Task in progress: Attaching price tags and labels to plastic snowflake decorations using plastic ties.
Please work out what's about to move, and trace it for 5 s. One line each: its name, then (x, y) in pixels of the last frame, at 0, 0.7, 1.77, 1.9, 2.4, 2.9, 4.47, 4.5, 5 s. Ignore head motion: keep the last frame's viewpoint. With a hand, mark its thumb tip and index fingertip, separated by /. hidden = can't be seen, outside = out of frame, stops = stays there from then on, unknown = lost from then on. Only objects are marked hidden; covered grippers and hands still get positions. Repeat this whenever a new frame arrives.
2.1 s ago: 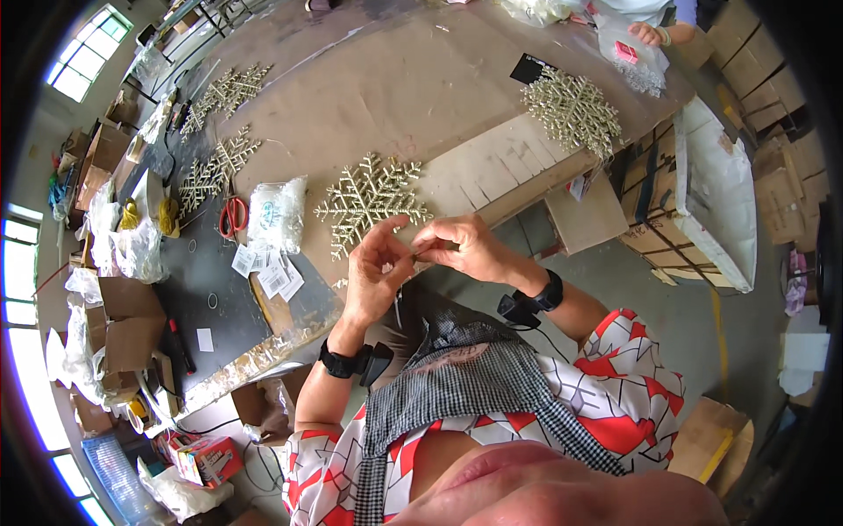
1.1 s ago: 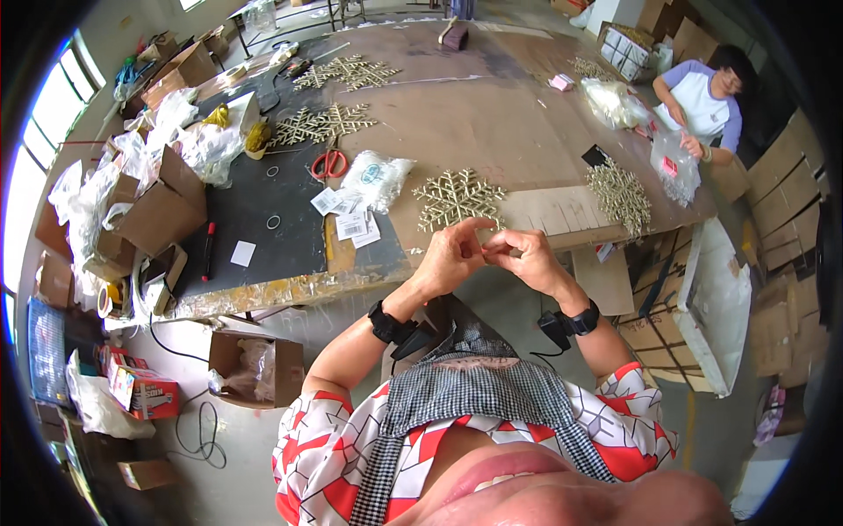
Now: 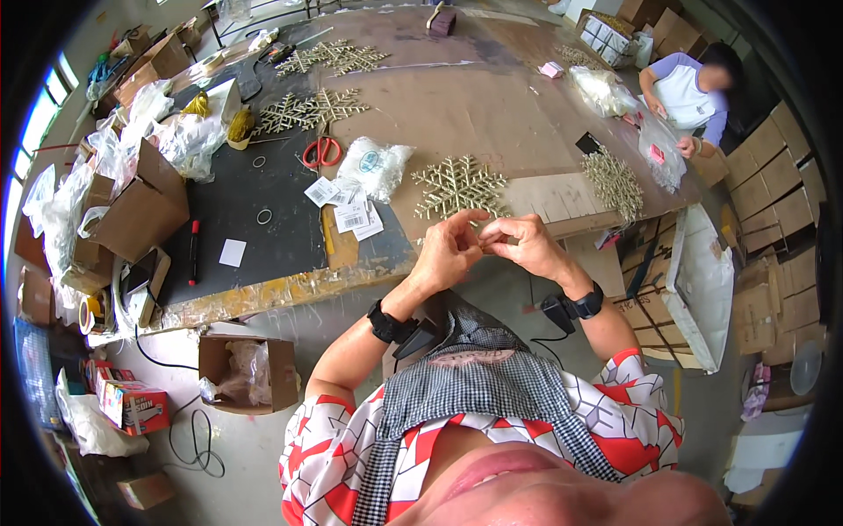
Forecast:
red price tag: hidden (485, 230) hidden hidden hidden hidden hidden hidden (483, 272)
left hand: (473, 251)/(486, 219) (479, 250)/(489, 219) (491, 241)/(496, 211) (490, 239)/(495, 205) (493, 240)/(500, 208) (499, 245)/(506, 214) (473, 272)/(469, 270) (472, 275)/(469, 273) (481, 279)/(486, 285)
right hand: (490, 245)/(486, 239) (494, 244)/(490, 234) (504, 233)/(501, 232) (501, 233)/(497, 234) (506, 236)/(505, 238) (513, 241)/(512, 243) (462, 226)/(477, 230) stops

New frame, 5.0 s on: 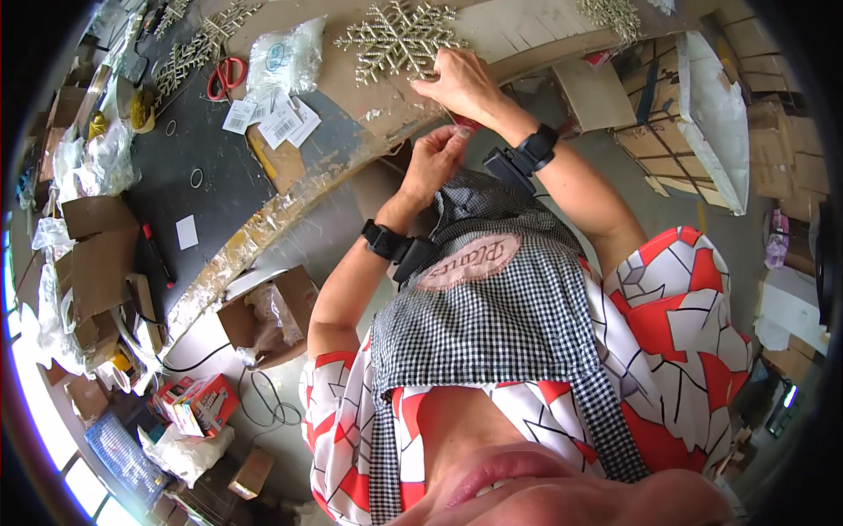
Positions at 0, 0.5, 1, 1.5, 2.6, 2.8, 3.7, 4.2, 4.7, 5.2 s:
gold plastic snowflake: (399, 39) (416, 42) (491, 52) (492, 56) outside (596, 1) (588, 12) stops
red price tag: (465, 122) (477, 123) (493, 151) (511, 140) (602, 53) (599, 64) hidden hidden (596, 74) (596, 74)
clear bag of plastic ties: (285, 62) (285, 62) (285, 62) (285, 62) (285, 62) (285, 62) (270, 85) (280, 62) stops
white barcode label: (279, 125) (279, 125) (279, 125) (279, 125) (279, 125) (279, 125) (268, 146) (269, 142) stops
left hand: (465, 131)/(474, 136) (504, 141)/(509, 145) (482, 128)/(481, 106) (444, 78)/(444, 40) (341, 111)/(333, 102) (342, 110)/(335, 104) (280, 160)/(253, 149) (282, 160)/(256, 148) (277, 160)/(255, 150) (271, 163)/(250, 153)
right hand: (418, 80)/(443, 70) (437, 85)/(460, 68) (514, 94)/(527, 81) (529, 87)/(522, 96) (618, 3)/(616, 9) (621, 12)/(632, 29) (304, 60)/(292, 39) (313, 49)/(302, 28) (308, 55)/(304, 56) (298, 70)/(304, 59)

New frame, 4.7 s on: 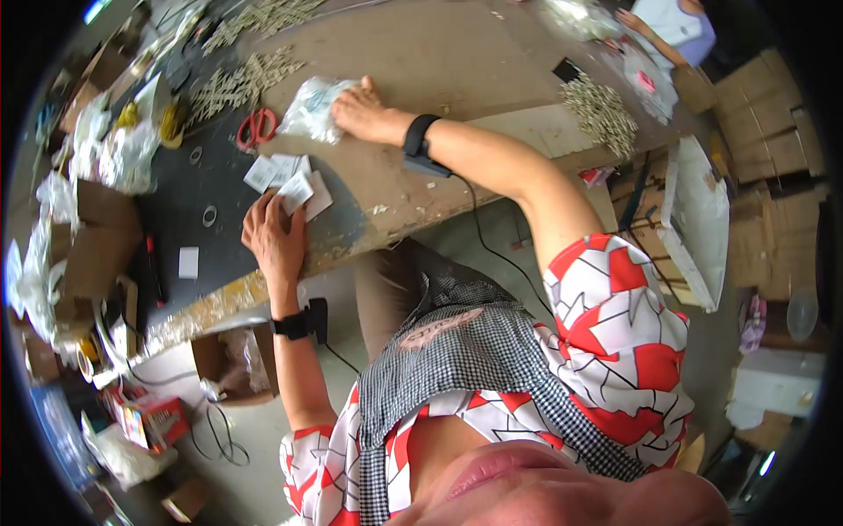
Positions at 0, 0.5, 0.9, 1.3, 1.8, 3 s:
clear bag of plastic ties: (316, 109) (318, 109) (310, 118) (312, 129) (319, 129) (322, 119)
white barcode label: (295, 192) (295, 187) (286, 203) (281, 224) (286, 228) hidden
left hand: (298, 212)/(279, 197) (291, 212)/(273, 198) (284, 223)/(260, 201) (282, 257)/(249, 229) (293, 251)/(263, 231) (430, 193)/(417, 204)
right hand: (342, 114)/(338, 112) (331, 126)/(338, 116) (329, 129)/(334, 128) (323, 175)/(337, 169) (336, 176)/(347, 168) (603, 344)/(605, 352)

